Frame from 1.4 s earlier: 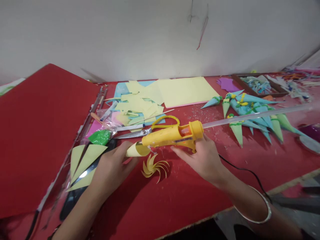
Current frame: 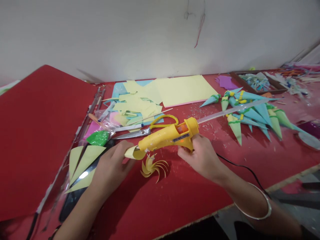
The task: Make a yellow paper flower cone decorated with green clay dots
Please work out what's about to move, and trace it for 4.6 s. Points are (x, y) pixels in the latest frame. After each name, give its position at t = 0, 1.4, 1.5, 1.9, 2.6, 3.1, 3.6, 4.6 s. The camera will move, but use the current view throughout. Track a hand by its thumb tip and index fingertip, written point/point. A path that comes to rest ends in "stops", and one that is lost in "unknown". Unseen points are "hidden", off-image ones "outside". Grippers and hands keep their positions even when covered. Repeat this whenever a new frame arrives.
yellow hot glue gun: (171, 136) (171, 137) (171, 137) (168, 138) (172, 136) (197, 117) (207, 119) (206, 122)
yellow paper cone: (134, 153) (135, 148) (135, 148) (133, 151) (133, 150) (129, 145) (130, 141) (138, 146)
curled yellow paper petal cluster: (160, 167) (160, 167) (160, 167) (160, 167) (160, 167) (160, 167) (160, 167) (158, 175)
left hand: (134, 152)/(137, 151) (138, 152)/(138, 150) (138, 152)/(138, 150) (137, 153)/(139, 150) (131, 151)/(131, 153) (129, 150)/(128, 148) (130, 147)/(130, 146) (131, 151)/(133, 148)
right hand: (183, 146)/(177, 139) (182, 145)/(178, 136) (182, 145)/(178, 137) (180, 148)/(174, 141) (185, 144)/(178, 132) (195, 132)/(198, 123) (209, 131)/(210, 122) (154, 172)/(151, 173)

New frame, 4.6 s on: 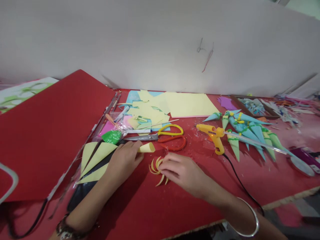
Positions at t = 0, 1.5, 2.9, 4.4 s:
curled yellow paper petal cluster: (155, 167) (154, 177) (160, 156) (161, 159)
curled yellow paper petal cluster: (163, 177) (159, 181) (163, 166) (164, 170)
left hand: (139, 152)/(141, 150) (164, 196)/(163, 183) (153, 158)/(157, 142) (164, 163)/(160, 144)
right hand: (162, 172)/(159, 174) (170, 178)/(162, 180) (173, 158)/(171, 155) (167, 162)/(160, 159)

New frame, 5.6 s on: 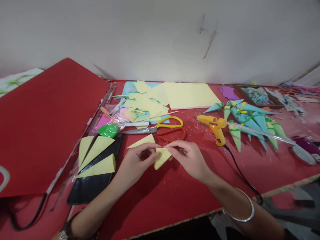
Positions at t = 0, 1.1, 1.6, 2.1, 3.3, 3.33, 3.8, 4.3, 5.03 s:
curled yellow paper petal cluster: (161, 157) (170, 159) (167, 158) (168, 165) (163, 169) (163, 169) (164, 169) (157, 175) (159, 175)
curled yellow paper petal cluster: (164, 157) (174, 159) (181, 161) (180, 161) (181, 157) (181, 157) (188, 155) (178, 153) (180, 161)
left hand: (161, 153)/(161, 152) (167, 165)/(168, 166) (160, 158)/(161, 163) (161, 169)/(159, 172) (151, 168)/(153, 173) (151, 168)/(152, 173) (151, 167)/(154, 173) (150, 163)/(155, 165) (152, 176)/(156, 177)
right hand: (169, 149)/(164, 151) (176, 155)/(176, 157) (184, 150)/(181, 146) (171, 174)/(170, 158) (188, 157)/(186, 151) (186, 157)/(184, 152) (190, 147)/(189, 151) (180, 171)/(180, 173) (209, 157)/(201, 157)

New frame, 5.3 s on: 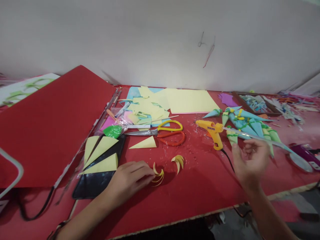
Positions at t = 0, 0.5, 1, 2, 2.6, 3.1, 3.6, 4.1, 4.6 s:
yellow hot glue gun: (211, 129) (211, 128) (211, 129) (189, 156) (188, 158) (188, 156) (188, 154) (187, 151) (186, 149)
curled yellow paper petal cluster: (158, 175) (161, 175) (161, 174) (158, 169) (158, 168) (158, 170) stops
left hand: (152, 177)/(154, 177) (155, 178)/(156, 177) (153, 176)/(156, 177) (145, 173)/(152, 174) stops
right hand: (232, 145)/(240, 143) (215, 143)/(220, 137) (214, 138)/(213, 134) (196, 165)/(198, 165) (197, 166)/(200, 167) (197, 164)/(199, 165) (197, 162)/(200, 164) (196, 159)/(198, 161) (195, 158)/(198, 160)

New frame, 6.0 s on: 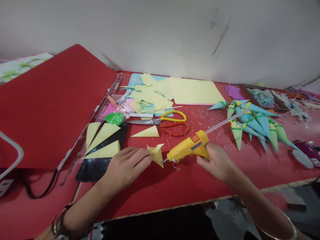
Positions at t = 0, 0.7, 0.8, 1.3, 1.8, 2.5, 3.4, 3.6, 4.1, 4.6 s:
yellow hot glue gun: (189, 147) (205, 145) (217, 136) (216, 126) stops
curled yellow paper petal cluster: (157, 155) (157, 153) (157, 153) (159, 158) (159, 158) (162, 159) (163, 159) (162, 159) (163, 154) (163, 154)
curled yellow paper petal cluster: (179, 160) (179, 160) (179, 160) (179, 160) (179, 160) (173, 155) (172, 160) (171, 161) (170, 158) (169, 159)
left hand: (146, 156)/(150, 160) (145, 156)/(149, 160) (146, 156)/(149, 160) (153, 159)/(153, 161) (153, 159)/(154, 161) (157, 158)/(160, 160) (156, 156)/(159, 159) (155, 155)/(158, 158) (157, 159)/(159, 158) (159, 158)/(159, 159)
right hand: (200, 156)/(201, 157) (205, 156)/(211, 157) (211, 147)/(217, 147) (216, 137)/(218, 129) (211, 149)/(212, 150) (175, 149)/(175, 151) (175, 153)/(173, 157) (175, 153)/(173, 157) (176, 155)/(177, 155) (173, 157)/(172, 157)

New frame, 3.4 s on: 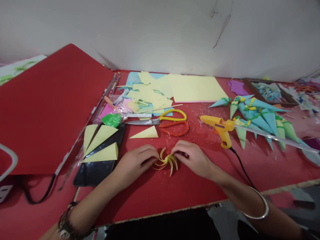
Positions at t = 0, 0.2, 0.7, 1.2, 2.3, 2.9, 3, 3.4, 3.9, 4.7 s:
curled yellow paper petal cluster: (172, 162) (171, 162) (170, 160) (168, 160) (164, 164) (165, 166) (165, 166) (164, 168) (164, 170) (164, 171)
left hand: (155, 158)/(159, 161) (155, 156)/(158, 159) (156, 162)/(159, 160) (158, 160)/(159, 161) (157, 161)/(158, 164) (157, 161)/(155, 166) (156, 161)/(156, 165) (158, 163)/(156, 166) stops
right hand: (175, 154)/(173, 158) (175, 155)/(173, 159) (176, 156)/(177, 157) (173, 159)/(171, 158) (167, 157)/(164, 160) (167, 160)/(164, 164) (167, 160)/(164, 164) (167, 161)/(164, 163) (167, 163)/(165, 168) (168, 163)/(166, 169)

